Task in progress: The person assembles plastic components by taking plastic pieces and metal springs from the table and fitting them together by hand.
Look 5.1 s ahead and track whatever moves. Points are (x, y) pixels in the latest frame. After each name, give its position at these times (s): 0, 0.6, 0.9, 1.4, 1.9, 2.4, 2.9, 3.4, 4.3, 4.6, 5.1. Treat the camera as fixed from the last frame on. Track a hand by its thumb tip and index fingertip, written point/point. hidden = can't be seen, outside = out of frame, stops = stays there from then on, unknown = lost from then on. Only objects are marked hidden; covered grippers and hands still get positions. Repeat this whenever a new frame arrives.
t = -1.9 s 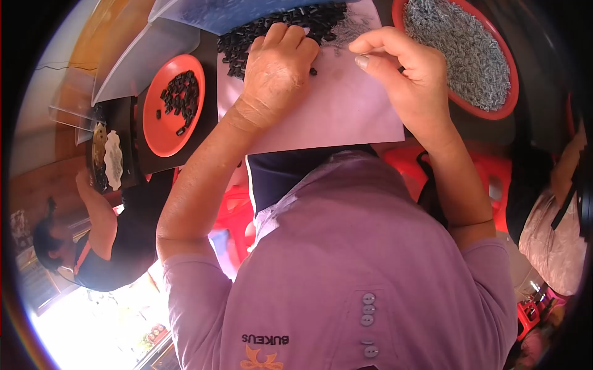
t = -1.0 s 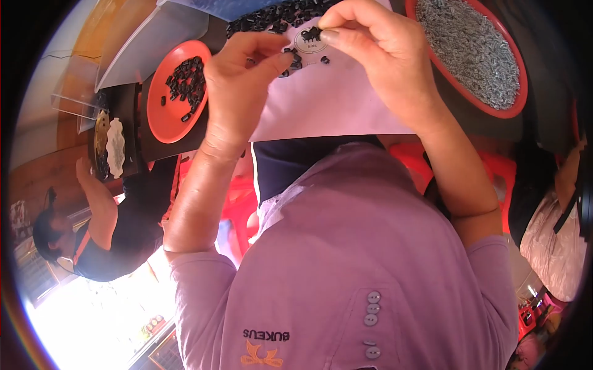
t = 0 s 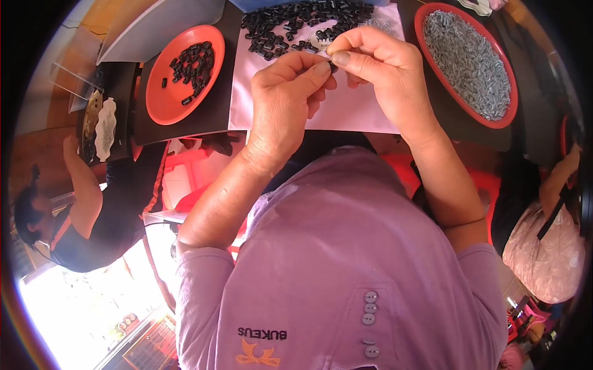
black plastic shell: (333, 67) (322, 75) (309, 71) (273, 50) (281, 48) (295, 56) (296, 65) (301, 68) (307, 68) (309, 68) (301, 67)
small black plastic insert: hidden hidden hidden hidden hidden (293, 53) (292, 61) (298, 64) (300, 64) (304, 63) (294, 64)
left hand: (324, 65)/(331, 66) (313, 72)/(322, 74) (302, 72)/(309, 75) (264, 49)/(278, 49) (269, 52)/(290, 54) (286, 59)/(295, 59) (290, 69)/(296, 64) (297, 72)/(302, 67) stops
right hand: (338, 54)/(334, 55) (339, 73)/(326, 66) (348, 51)/(336, 47) (297, 81)/(296, 72) (285, 106)/(278, 98) (298, 51)/(296, 49) (297, 59)/(295, 57) (309, 61)/(303, 59) (314, 55)/(291, 55) (317, 53)/(290, 55) (311, 58)/(284, 58)

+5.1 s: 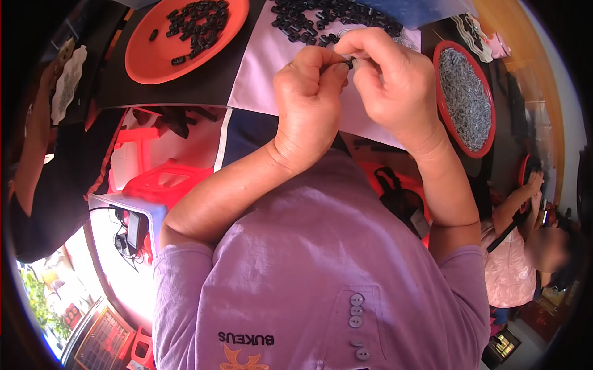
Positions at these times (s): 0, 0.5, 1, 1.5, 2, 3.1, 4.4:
black plastic shell: (349, 64) (346, 66) (345, 71) (342, 78) hidden hidden hidden
left hand: (341, 67)/(346, 65) (338, 70)/(337, 70) (340, 78)/(343, 78) (336, 78)/(337, 83) (322, 76)/(334, 71) (381, 62)/(386, 61) (402, 65)/(397, 66)
right hand: (367, 60)/(349, 50) (363, 60)/(344, 53) (360, 68)/(347, 61) (356, 79)/(334, 69) (317, 85)/(323, 65) (422, 60)/(420, 51) (418, 67)/(417, 50)

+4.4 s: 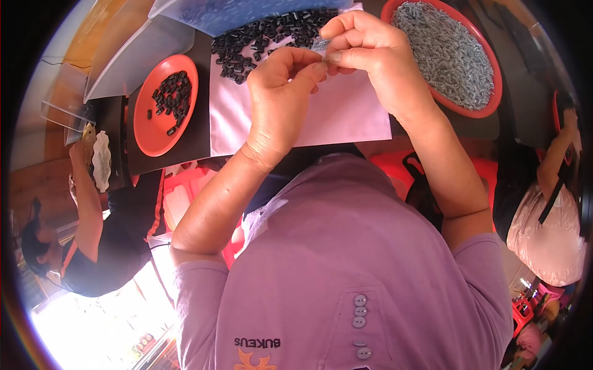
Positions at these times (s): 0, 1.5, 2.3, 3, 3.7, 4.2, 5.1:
black plastic shell: hidden hidden hidden hidden hidden (294, 44) (298, 65)
small metal spring: (325, 59) (318, 75) (330, 67) (334, 65) (333, 64) (309, 58) hidden
left hand: (321, 60)/(322, 62) (273, 46)/(266, 41) (278, 48)/(273, 44) (283, 46)/(279, 40) (283, 44)/(280, 40) (280, 39)/(289, 38) (283, 65)/(293, 66)
right hand: (336, 53)/(326, 36) (330, 67)/(320, 60) (340, 64)/(333, 53) (342, 64)/(337, 48) (344, 61)/(337, 49) (322, 60)/(315, 42) (315, 60)/(295, 47)

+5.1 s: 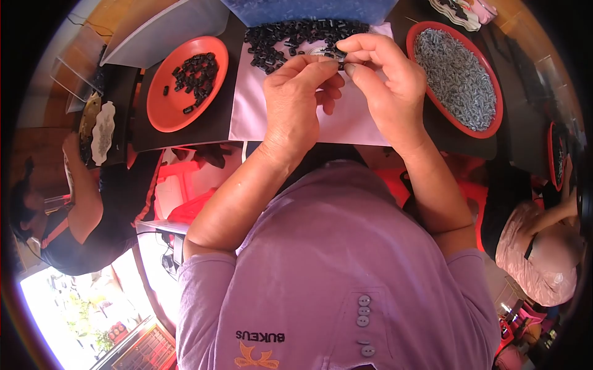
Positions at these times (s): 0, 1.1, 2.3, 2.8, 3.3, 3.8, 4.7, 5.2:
black plastic shell: (340, 66) (291, 90) (240, 52) (254, 49) (265, 51) (268, 53) (292, 73) (292, 75)
left hand: (327, 63)/(334, 65) (284, 90)/(297, 92) (229, 57)/(245, 52) (244, 54)/(260, 53) (257, 54)/(274, 53) (261, 57)/(275, 57) (284, 77)/(292, 75) (287, 77)/(293, 78)
right hand: (357, 64)/(346, 48) (311, 52)/(309, 48) (272, 88)/(255, 79) (275, 100)/(258, 97) (283, 109)/(278, 109) (286, 112)/(271, 114) (299, 62)/(282, 55) (301, 65)/(279, 63)

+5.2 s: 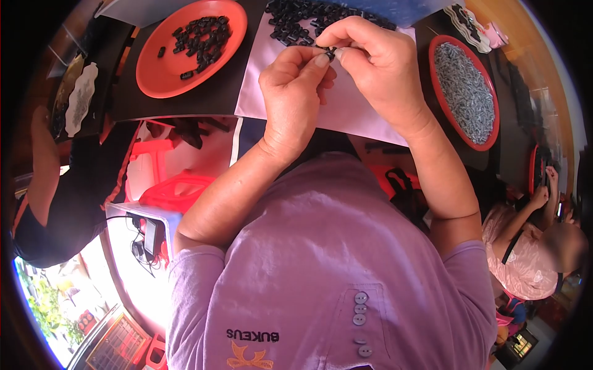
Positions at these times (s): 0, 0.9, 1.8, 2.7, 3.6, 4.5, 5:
left hand: (324, 56)/(329, 59) (328, 63)/(331, 68) (317, 70)/(329, 70) (348, 50)/(353, 41) (388, 77)/(389, 69) (423, 37)/(419, 52) (357, 45)/(352, 41)
right hand: (345, 48)/(325, 39) (343, 53)/(332, 47) (313, 79)/(312, 60) (406, 69)/(403, 63) (420, 67)/(417, 58) (437, 57)/(439, 54) (429, 58)/(429, 53)

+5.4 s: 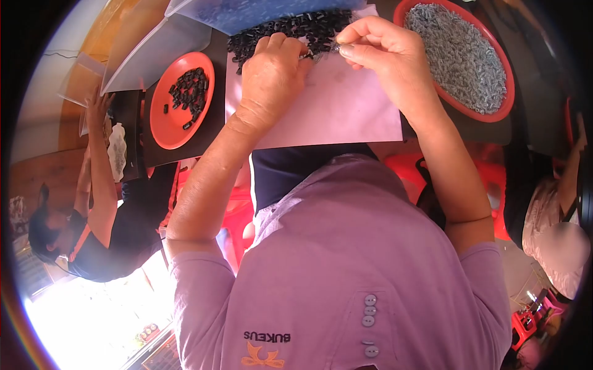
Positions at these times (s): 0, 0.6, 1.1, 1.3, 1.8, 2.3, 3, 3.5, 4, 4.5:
black plastic shell: hidden hidden hidden (316, 62) (289, 82) (262, 98) stops
small metal spring: (337, 47) (334, 52) (331, 49) (313, 55) hidden hidden hidden hidden hidden hidden
left hand: (305, 60)/(301, 51) (306, 58)/(302, 54) (314, 57)/(312, 51) (312, 68)/(316, 66) (280, 82)/(290, 84) (259, 104)/(263, 100) (253, 105)/(260, 101) (257, 100)/(262, 94) stops
right hand: (345, 48)/(340, 42) (342, 52)/(342, 48) (340, 47)/(338, 43) (322, 55)/(319, 53) (289, 87)/(287, 77) (273, 42)/(265, 45) (286, 63)/(277, 64) (264, 81)/(268, 78) (265, 89)/(268, 89) (256, 90)/(253, 90)

